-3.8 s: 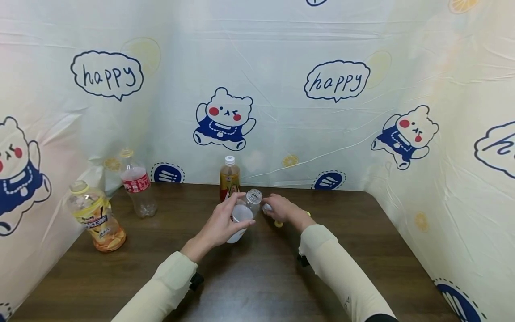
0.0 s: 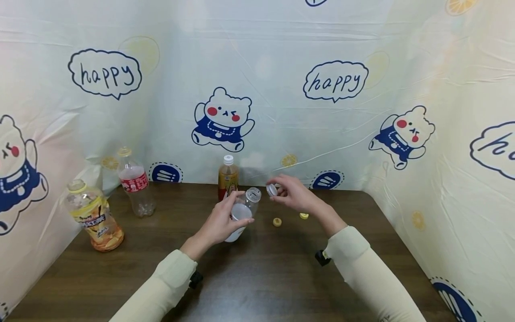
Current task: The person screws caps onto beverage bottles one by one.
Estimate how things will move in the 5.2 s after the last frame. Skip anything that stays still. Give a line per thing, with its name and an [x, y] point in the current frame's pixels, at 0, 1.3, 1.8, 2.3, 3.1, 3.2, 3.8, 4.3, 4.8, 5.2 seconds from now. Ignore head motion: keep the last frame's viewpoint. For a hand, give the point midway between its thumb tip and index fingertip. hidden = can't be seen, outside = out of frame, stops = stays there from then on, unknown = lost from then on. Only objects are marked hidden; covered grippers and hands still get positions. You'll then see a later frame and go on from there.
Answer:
white bottle cap: [272, 190] [266, 188] [262, 189] [261, 191] stops
right hand: [261, 192] [254, 191] [250, 193] [248, 196] [246, 199] [245, 197] [246, 197] [245, 198] [246, 196] [247, 200]

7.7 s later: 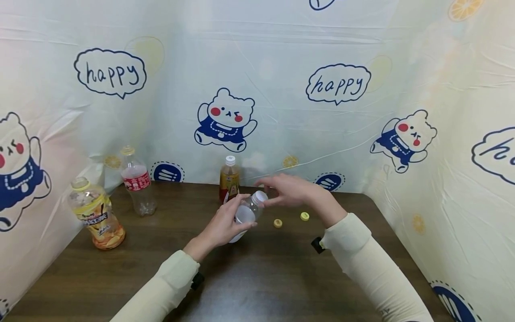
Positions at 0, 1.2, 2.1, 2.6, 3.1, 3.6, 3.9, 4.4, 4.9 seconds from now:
clear bottle with white label: [245, 217] [244, 218] [245, 217] [245, 217] [243, 217] [229, 211] [215, 199] [206, 185] [202, 183]
white bottle cap: [261, 198] [262, 198] [263, 199] [262, 198] [260, 200] [238, 191] [220, 180] [204, 166] [201, 161]
left hand: [246, 211] [247, 212] [247, 212] [247, 212] [246, 211] [228, 202] [213, 192] [197, 177] [194, 173]
right hand: [248, 198] [250, 205] [250, 200] [250, 204] [251, 199] [259, 201] [266, 208] [267, 217] [266, 218]

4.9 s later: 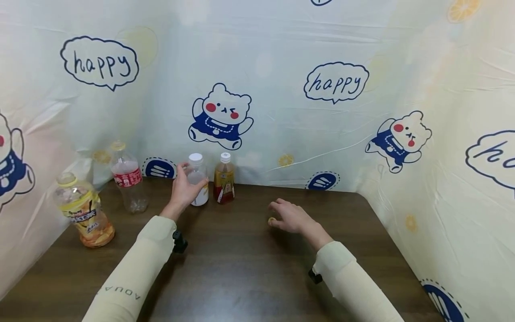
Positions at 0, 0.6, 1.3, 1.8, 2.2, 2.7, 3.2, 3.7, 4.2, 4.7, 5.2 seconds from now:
clear cola bottle with red label: [129, 179] [129, 179] [128, 174] [139, 177] [149, 180] [170, 187] [182, 193] [194, 199] [200, 200] [207, 201] [218, 200]
golden yellow bottle cap: [272, 221] [272, 221] [272, 221] [272, 221] [272, 221] [272, 221] [271, 221] [272, 221] [272, 219] [270, 215] [269, 207]
left hand: [188, 171] [151, 152] [114, 159] [128, 162] [139, 166] [162, 173] [176, 179] [187, 187] [196, 189] [204, 191] [215, 191]
right hand: [261, 217] [259, 219] [259, 219] [259, 221] [259, 221] [259, 222] [260, 222] [260, 222] [262, 223] [261, 216] [254, 209]

